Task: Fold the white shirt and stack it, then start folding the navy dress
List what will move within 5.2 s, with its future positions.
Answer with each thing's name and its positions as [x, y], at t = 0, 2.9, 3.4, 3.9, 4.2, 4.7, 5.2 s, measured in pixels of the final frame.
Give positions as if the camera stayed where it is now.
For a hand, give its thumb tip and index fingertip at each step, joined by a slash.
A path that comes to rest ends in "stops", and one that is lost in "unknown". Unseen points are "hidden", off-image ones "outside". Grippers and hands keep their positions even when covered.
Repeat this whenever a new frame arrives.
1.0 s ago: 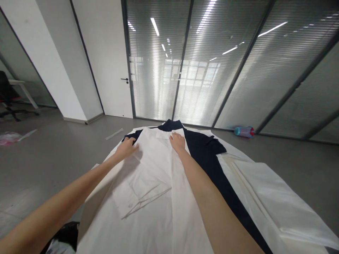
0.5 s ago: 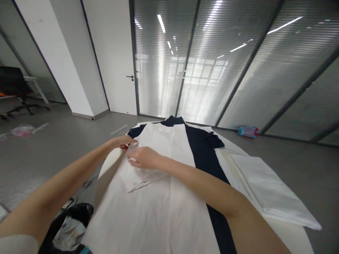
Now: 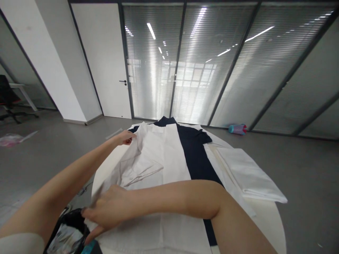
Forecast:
white shirt: [154, 176] [160, 174] [163, 172] [169, 176] [169, 181] [169, 185] [167, 201]
left hand: [138, 138]/[133, 137] [166, 129]/[162, 126] [168, 133]/[170, 131] [171, 143]/[172, 142] [173, 145]/[173, 139] [176, 199]/[180, 176] outside/[194, 229]

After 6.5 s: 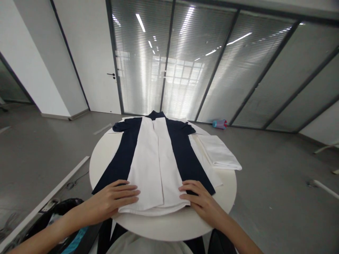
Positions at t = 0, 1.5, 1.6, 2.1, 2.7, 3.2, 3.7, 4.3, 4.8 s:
white shirt: [155, 168] [155, 168] [155, 168] [155, 167] [155, 144] stops
left hand: [121, 202]/[141, 200] [130, 174]/[144, 166] [130, 174]/[145, 166] [132, 179]/[145, 171] [136, 155]/[135, 159] [136, 155]/[133, 159] unknown
right hand: [190, 197]/[180, 199] [181, 174]/[172, 168] [180, 176]/[171, 167] [179, 175]/[169, 171] [172, 162]/[173, 164] [175, 156]/[176, 160] [174, 156]/[174, 161] [172, 142]/[172, 145] [172, 143]/[174, 145]

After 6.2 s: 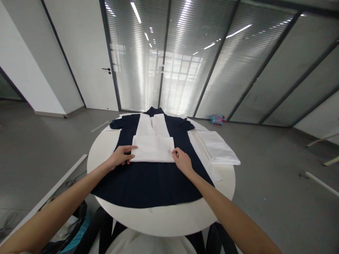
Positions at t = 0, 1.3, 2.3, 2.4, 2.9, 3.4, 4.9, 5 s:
white shirt: [153, 141] [152, 140] [153, 150] [153, 151] [154, 151] [154, 144] stops
left hand: [136, 156]/[137, 147] [152, 147]/[151, 140] [147, 114]/[144, 115] [148, 114]/[145, 115] [147, 110]/[145, 111] unknown
right hand: [175, 154]/[172, 154] [160, 147]/[161, 142] [160, 121]/[162, 118] [158, 120]/[161, 116] [160, 116]/[162, 114] [163, 119]/[165, 118] [166, 132]/[164, 132] [166, 133]/[164, 132]

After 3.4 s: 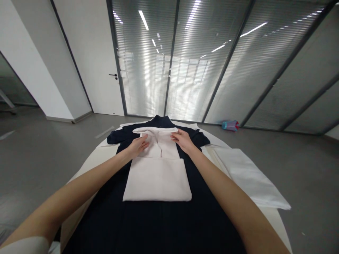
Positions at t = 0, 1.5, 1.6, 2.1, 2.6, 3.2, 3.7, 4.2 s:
right hand: [171, 134]/[172, 132] [174, 151]/[171, 150] [174, 152]/[171, 150] [180, 163]/[188, 171] [181, 185]/[185, 185] [186, 198]/[189, 179] [161, 188]/[163, 169] [176, 159]/[174, 149]

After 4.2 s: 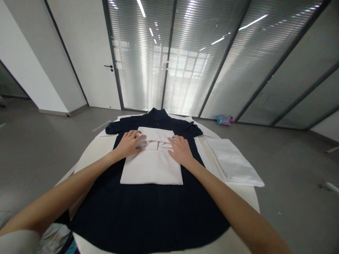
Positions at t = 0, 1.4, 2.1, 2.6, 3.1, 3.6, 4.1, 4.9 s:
white shirt: [154, 158] [154, 158] [153, 158] [154, 155] [151, 166] stops
left hand: [139, 146]/[146, 137] [153, 135]/[154, 130] [143, 135]/[140, 131] [141, 137]/[142, 131] [135, 159]/[138, 149] [132, 155]/[140, 149] [130, 149]/[139, 146] [151, 166]/[147, 150]
right hand: [171, 147]/[169, 139] [164, 130]/[165, 126] [166, 137]/[172, 134] [169, 148]/[169, 140] [176, 159]/[172, 152] [178, 157]/[169, 148] [181, 153]/[170, 149] [157, 156]/[162, 145]

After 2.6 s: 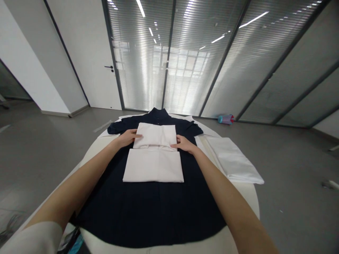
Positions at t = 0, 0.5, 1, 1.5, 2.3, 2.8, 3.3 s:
white shirt: [155, 154] [153, 165] stops
left hand: [142, 137]/[143, 131] [137, 158]/[140, 149] [134, 154]/[142, 148] [132, 149]/[140, 145] [152, 165]/[149, 150] [145, 167]/[138, 148] [135, 163]/[134, 146]
right hand: [170, 147]/[170, 139] [176, 158]/[172, 151] [178, 156]/[170, 147] [181, 152]/[171, 148] [159, 155]/[163, 145] [162, 160]/[168, 148] [172, 157]/[178, 151]

